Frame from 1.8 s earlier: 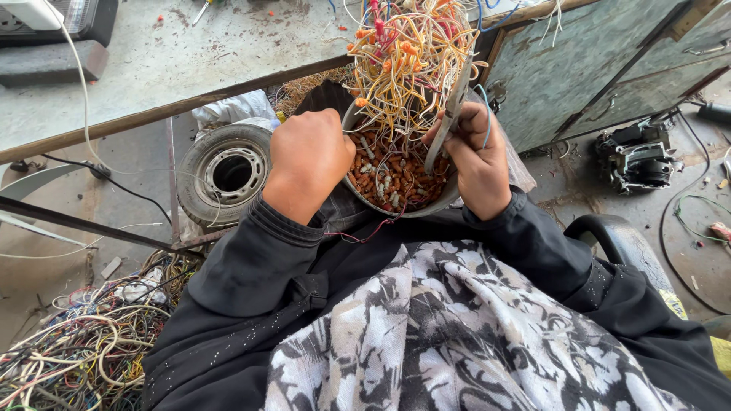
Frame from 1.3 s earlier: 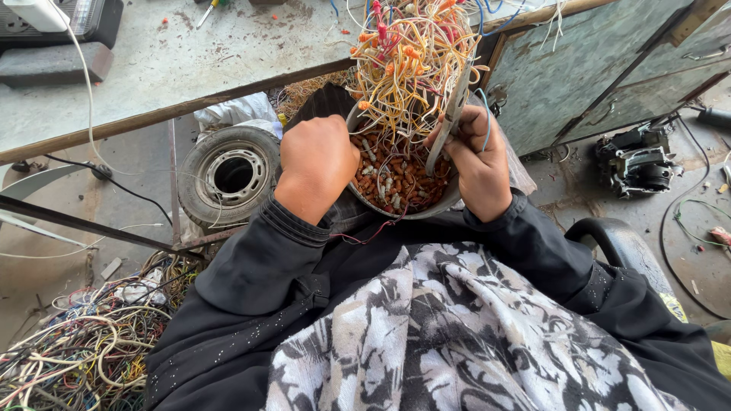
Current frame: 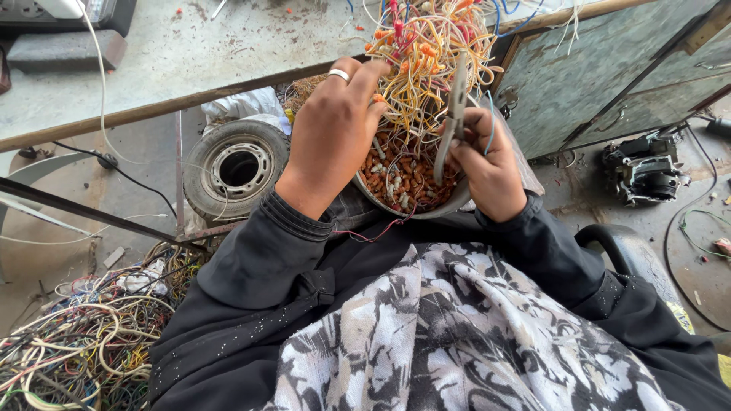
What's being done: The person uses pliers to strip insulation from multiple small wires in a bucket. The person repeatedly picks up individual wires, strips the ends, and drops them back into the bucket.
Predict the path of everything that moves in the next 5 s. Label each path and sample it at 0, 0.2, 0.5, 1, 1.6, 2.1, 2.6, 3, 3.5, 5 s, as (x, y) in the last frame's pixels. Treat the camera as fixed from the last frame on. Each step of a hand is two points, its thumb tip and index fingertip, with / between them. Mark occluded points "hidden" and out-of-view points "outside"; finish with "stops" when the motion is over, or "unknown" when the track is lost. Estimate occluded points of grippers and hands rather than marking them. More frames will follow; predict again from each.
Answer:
metal long-nose pliers: (453, 120) (441, 130) (416, 159) (426, 157) (429, 152) (429, 148) (422, 147) (418, 141) stops
left hand: (385, 105)/(381, 70) (377, 103)/(374, 94) (390, 103)/(386, 93) (393, 110)/(388, 101) (403, 146)/(404, 136) (407, 148)/(406, 137) (404, 141)/(401, 129) (402, 142)/(401, 131) (413, 150)/(409, 136) (403, 79)/(405, 64)
right hand: (456, 144)/(454, 124) (442, 146)/(440, 135) (412, 184)/(414, 163) (422, 174)/(411, 169) (433, 167)/(415, 168) (471, 133)/(418, 159) (428, 161)/(405, 152) (413, 154)/(397, 161) (406, 170)/(405, 167) (424, 155)/(421, 156)

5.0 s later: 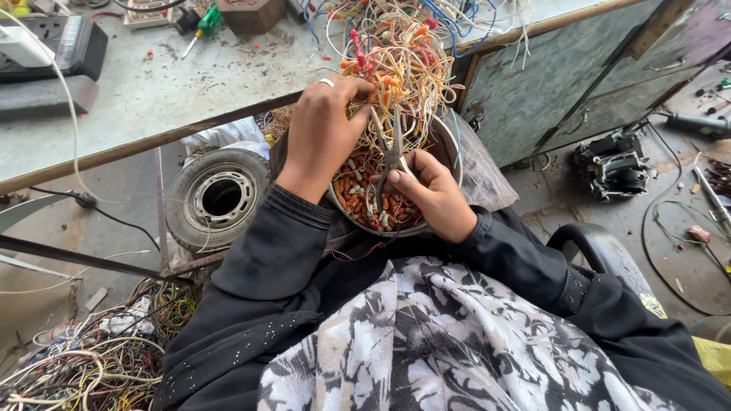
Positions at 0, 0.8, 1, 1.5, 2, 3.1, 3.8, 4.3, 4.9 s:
left hand: (369, 104)/(368, 90) (381, 89)/(380, 80) (393, 99)/(387, 87) (368, 113)/(363, 101) (361, 131)/(358, 120) (364, 157)/(370, 149) (375, 166)/(372, 156) (358, 159)/(357, 153) (342, 136)/(335, 129)
right hand: (396, 173)/(394, 174) (397, 171)/(390, 171) (397, 171)/(389, 170) (393, 179)/(387, 171) (393, 179)/(383, 172) (397, 170)/(387, 163) (384, 191)/(390, 188) (394, 171)/(394, 167) (397, 170)/(396, 165)

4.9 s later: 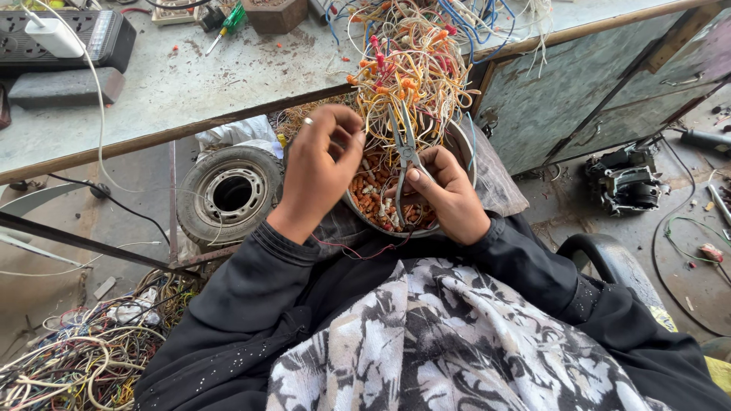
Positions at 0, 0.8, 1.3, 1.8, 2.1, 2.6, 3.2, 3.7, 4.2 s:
left hand: (363, 133)/(356, 126) (383, 98)/(380, 92) (385, 96)/(385, 87) (403, 124)/(400, 116) (396, 146)/(395, 135) (395, 156)/(392, 146) (390, 156)/(387, 147) stops
right hand: (414, 169)/(412, 165) (412, 171)/(408, 166) (414, 171)/(410, 166) (412, 171)/(410, 162) (409, 176)/(407, 160) (403, 182)/(408, 169) stops

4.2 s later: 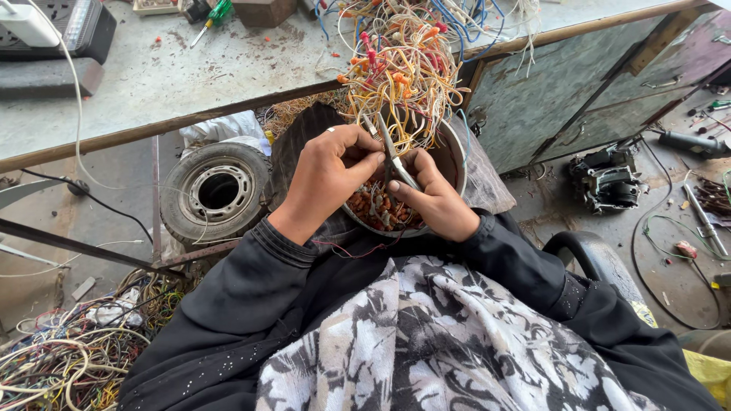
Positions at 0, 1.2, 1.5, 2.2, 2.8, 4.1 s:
left hand: (379, 156)/(375, 148) (388, 161)/(384, 156) (376, 148)/(370, 144) (343, 127)/(347, 124) (378, 147)/(375, 138) (380, 156)/(379, 146)
right hand: (392, 184)/(393, 166) (388, 191)/(389, 182) (399, 175)/(405, 160) (395, 184)/(397, 179) (408, 174)/(408, 170) (400, 177)/(390, 168)

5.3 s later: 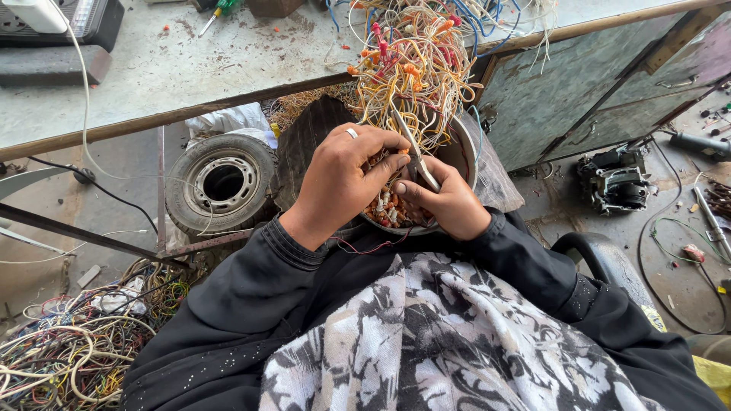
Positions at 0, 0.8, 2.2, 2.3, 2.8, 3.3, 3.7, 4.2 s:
metal long-nose pliers: (415, 155) (409, 155) (407, 156) (408, 155) (406, 160) (433, 147) (417, 152) (403, 166)
left hand: (404, 158)/(400, 145) (395, 153)/(397, 143) (383, 137)/(377, 130) (386, 142)/(383, 129) (375, 127)/(369, 125) (382, 144)/(385, 132) (393, 144)/(386, 123) (394, 134)/(389, 124)
right hand: (399, 187)/(399, 177) (401, 178)/(390, 171) (402, 178)/(382, 165) (405, 179)/(387, 159) (399, 182)/(380, 158) (422, 166)/(407, 140) (410, 173)/(398, 145) (399, 186)/(385, 160)

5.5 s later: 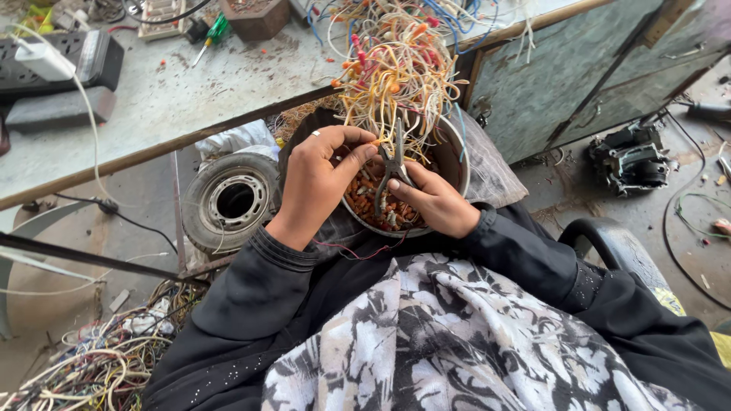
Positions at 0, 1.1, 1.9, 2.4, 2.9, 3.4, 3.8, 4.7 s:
metal long-nose pliers: (395, 163) (392, 164) (387, 165) (379, 158) (382, 156) (381, 158) (383, 163) (401, 142)
left hand: (370, 145)/(372, 137) (384, 177)/(374, 166) (382, 171)/(364, 177) (368, 156)/(357, 165) (372, 156)/(359, 157) (371, 155)/(360, 161) (372, 160)/(358, 162) (373, 173)/(364, 153)
right hand: (391, 183)/(375, 162) (385, 188)/(381, 181) (382, 194)/(393, 176) (393, 194)/(385, 173) (396, 178)/(380, 163) (394, 186)/(381, 170) (395, 182)/(391, 169) (410, 166)/(403, 168)

